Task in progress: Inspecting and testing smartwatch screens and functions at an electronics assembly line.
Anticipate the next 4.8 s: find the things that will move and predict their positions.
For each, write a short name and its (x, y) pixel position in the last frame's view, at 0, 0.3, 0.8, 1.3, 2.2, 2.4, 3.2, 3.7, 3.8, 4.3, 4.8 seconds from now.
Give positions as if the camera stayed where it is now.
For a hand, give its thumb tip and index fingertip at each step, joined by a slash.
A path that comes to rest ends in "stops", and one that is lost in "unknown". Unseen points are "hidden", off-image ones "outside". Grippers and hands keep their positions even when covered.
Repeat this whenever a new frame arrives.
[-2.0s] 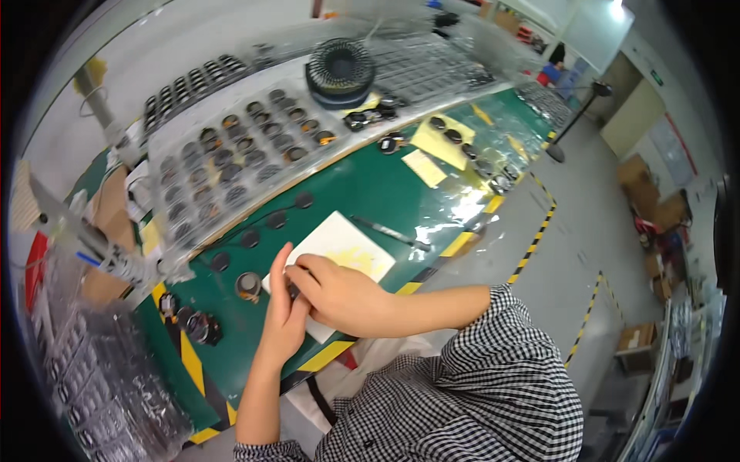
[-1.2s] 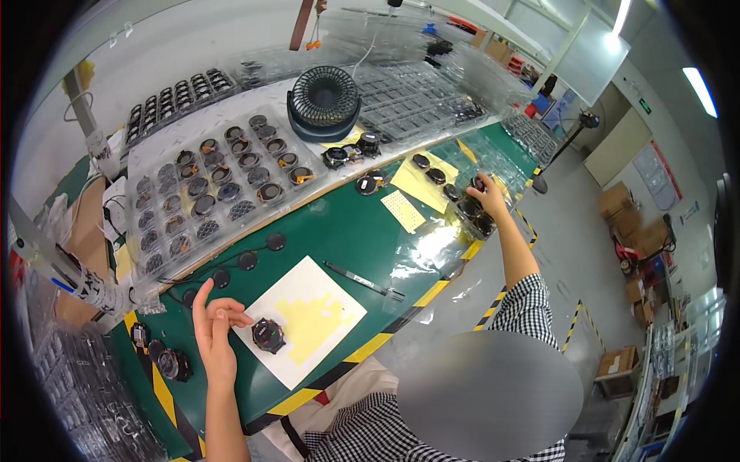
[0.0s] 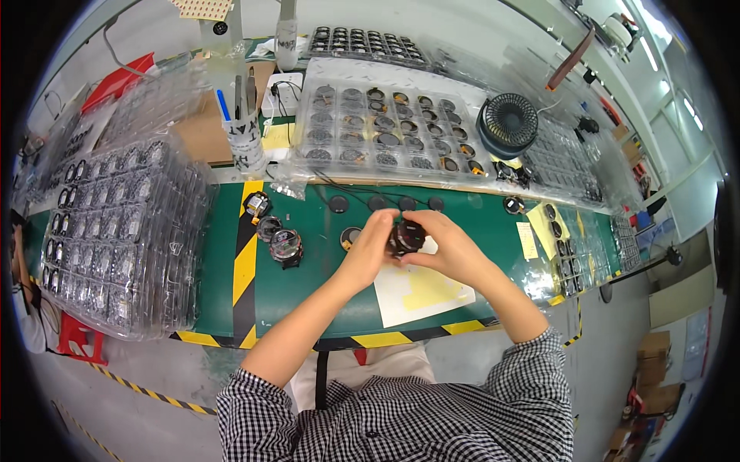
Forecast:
round black smartwatch: (408, 236) (421, 205) (419, 223) (419, 236) (417, 227) (417, 228) (416, 227) (417, 227) (417, 226) (424, 221) (416, 220)
round black smartwatch: (397, 244) (383, 231) (381, 230) (383, 236) (382, 229) (383, 230) (380, 228) (379, 226) (377, 226) (382, 215) (383, 216)
left hand: (386, 217)/(396, 212) (372, 216)/(384, 212) (371, 222)/(382, 210) (385, 227)/(388, 219) (377, 233)/(382, 209) (385, 237)/(383, 210) (381, 234)/(382, 208) (379, 229)/(380, 205) (379, 228)/(379, 206) (389, 233)/(380, 193) (379, 232)/(387, 201)
right hand: (408, 259)/(409, 214) (411, 222)/(416, 188) (431, 213)/(415, 202) (420, 222)/(411, 219) (422, 229)/(415, 207) (419, 231)/(413, 207) (426, 229)/(413, 207) (432, 224)/(415, 205) (432, 223)/(415, 205) (411, 238)/(425, 198) (409, 234)/(420, 203)

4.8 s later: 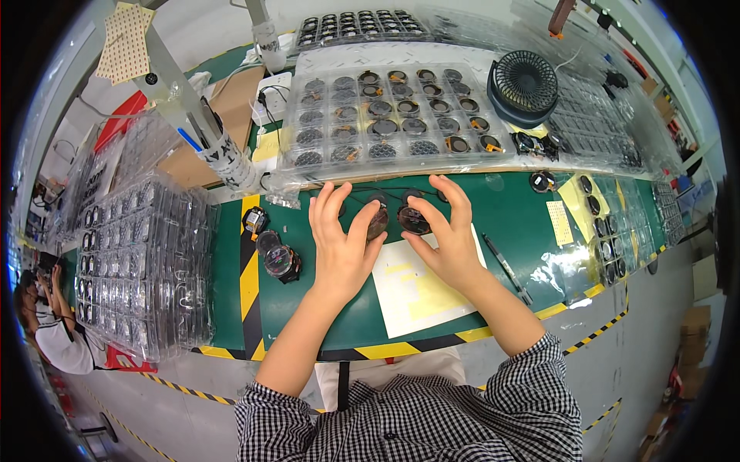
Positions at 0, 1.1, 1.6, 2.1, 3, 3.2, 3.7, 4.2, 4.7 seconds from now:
round black smartwatch: (415, 218) hidden (416, 216) (412, 216) (413, 218) (414, 218) (414, 219) (413, 242) (419, 215)
left hand: (377, 235)/(375, 204) (380, 235)/(376, 203) (384, 237)/(375, 200) (373, 227)/(373, 200) (364, 232)/(374, 201) (366, 231)/(374, 202) (381, 233)/(376, 203) (389, 245)/(377, 200) (399, 248)/(377, 207)

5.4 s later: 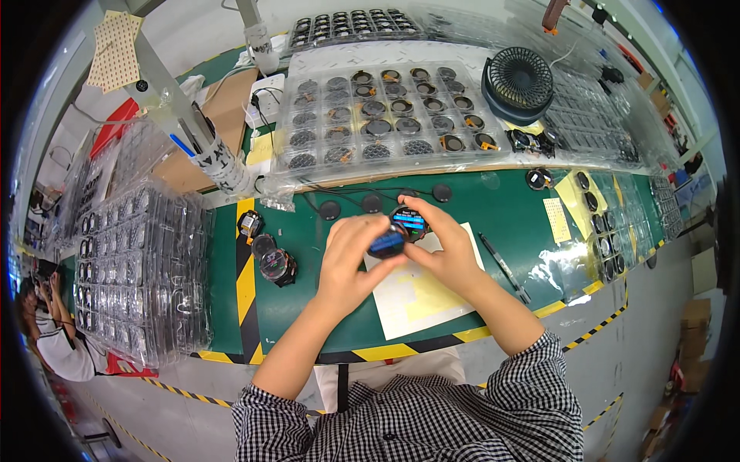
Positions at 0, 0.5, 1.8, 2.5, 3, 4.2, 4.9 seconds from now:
round black smartwatch: (408, 223) (411, 220) (409, 222) (409, 226) (410, 228) (417, 220) outside
round black smartwatch: (386, 241) (370, 229) (369, 230) (369, 233) (371, 234) (377, 251) (321, 299)
left hand: (400, 260)/(383, 217) (365, 230)/(368, 205) (378, 234)/(371, 206) (370, 233)/(372, 209) (363, 231)/(373, 211) (384, 268)/(371, 244) (329, 307)/(303, 284)
right hand: (404, 246)/(407, 200) (425, 207)/(408, 196) (413, 222)/(403, 202) (418, 225)/(403, 202) (420, 223)/(404, 205) (410, 232)/(411, 212) outside

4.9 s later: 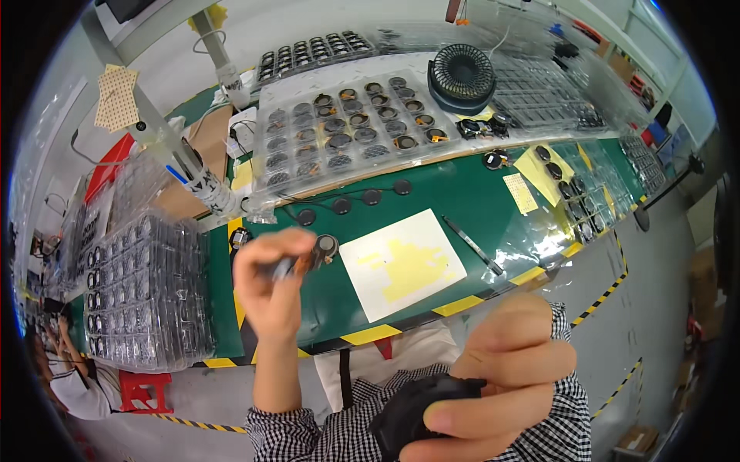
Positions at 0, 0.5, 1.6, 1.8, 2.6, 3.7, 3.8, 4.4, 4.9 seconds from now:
round black smartwatch: (425, 413) (379, 207) (382, 219) (380, 219) (380, 217) (372, 206) (372, 206) (377, 213) (370, 220)
round black smartwatch: (291, 266) (331, 223) (340, 237) (340, 235) (336, 235) (329, 226) (330, 226) (330, 227) (342, 230)
left hand: (299, 272)/(277, 254) (333, 222)/(329, 204) (325, 223)/(343, 218) (329, 225)/(342, 217) (357, 237)/(339, 216) (349, 229)/(326, 205) (350, 230)/(328, 205) (345, 232)/(330, 207) (356, 242)/(341, 210)
right hand: (391, 427)/(404, 451) (382, 198)/(372, 186) (392, 195)/(369, 202) (392, 199)/(370, 199) (392, 200)/(370, 195) (384, 204)/(370, 186) (384, 205)/(369, 186) (389, 199)/(366, 196) (393, 194)/(360, 206)

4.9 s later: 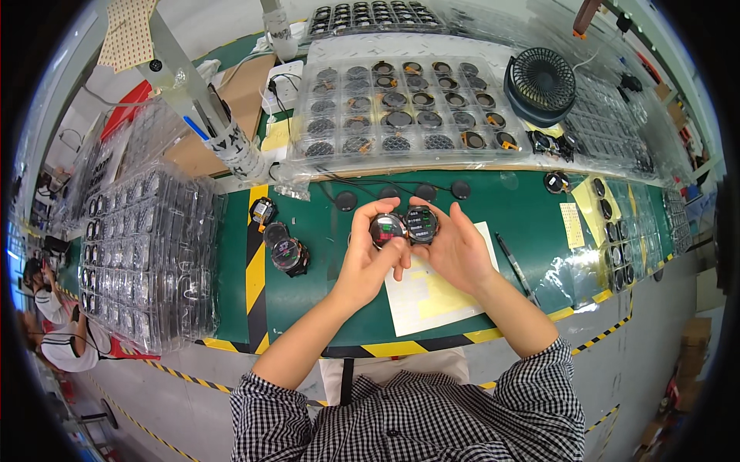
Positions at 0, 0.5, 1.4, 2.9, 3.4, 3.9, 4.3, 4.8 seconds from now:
round black smartwatch: (421, 224) (417, 230) (420, 237) hidden (431, 240) (433, 224) (435, 223) (432, 235)
round black smartwatch: (387, 230) (396, 246) (393, 245) (411, 253) (401, 249) (369, 233) (366, 229) (358, 239)
left hand: (401, 246)/(390, 206) (417, 254)/(402, 220) (415, 264)/(403, 221) (431, 272)/(419, 232) (426, 265)/(406, 226) (397, 234)/(379, 218) (380, 228)/(374, 215) (332, 215)/(384, 206)
right hand: (455, 201)/(412, 204) (454, 202)/(405, 207) (438, 217)/(427, 205) (431, 244)/(425, 227) (451, 209)/(417, 210) (462, 196)/(423, 193) (462, 201)/(426, 184) (407, 263)/(432, 192)

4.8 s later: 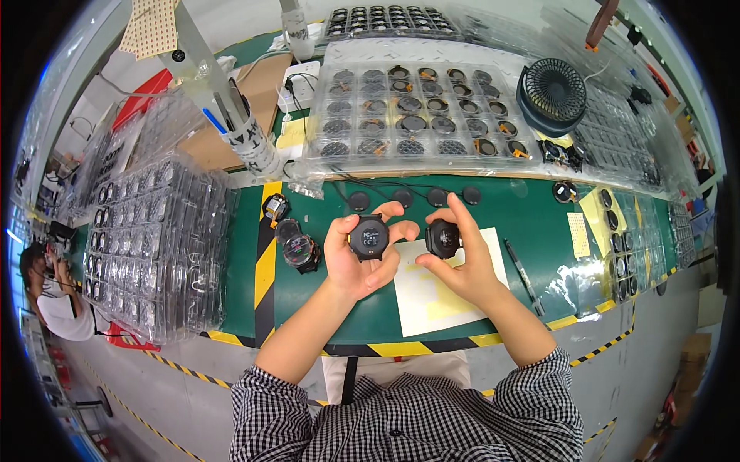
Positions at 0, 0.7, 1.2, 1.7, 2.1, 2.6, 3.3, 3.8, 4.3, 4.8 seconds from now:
round black smartwatch: (443, 238) (446, 230) (447, 225) (448, 223) (448, 222) (446, 223) (444, 225) (447, 223) (440, 211) (443, 211)
round black smartwatch: (370, 238) (378, 246) (387, 238) (389, 235) (387, 234) (383, 229) (385, 222) (375, 225) (383, 222) (384, 222)
left hand: (346, 214)/(397, 207) (361, 227)/(409, 222) (405, 241)/(400, 217) (406, 240)/(399, 215) (405, 238)/(398, 214) (405, 229)/(395, 212) (379, 225)/(389, 194) (391, 220)/(384, 208) (401, 230)/(388, 199) (403, 229)/(390, 198)

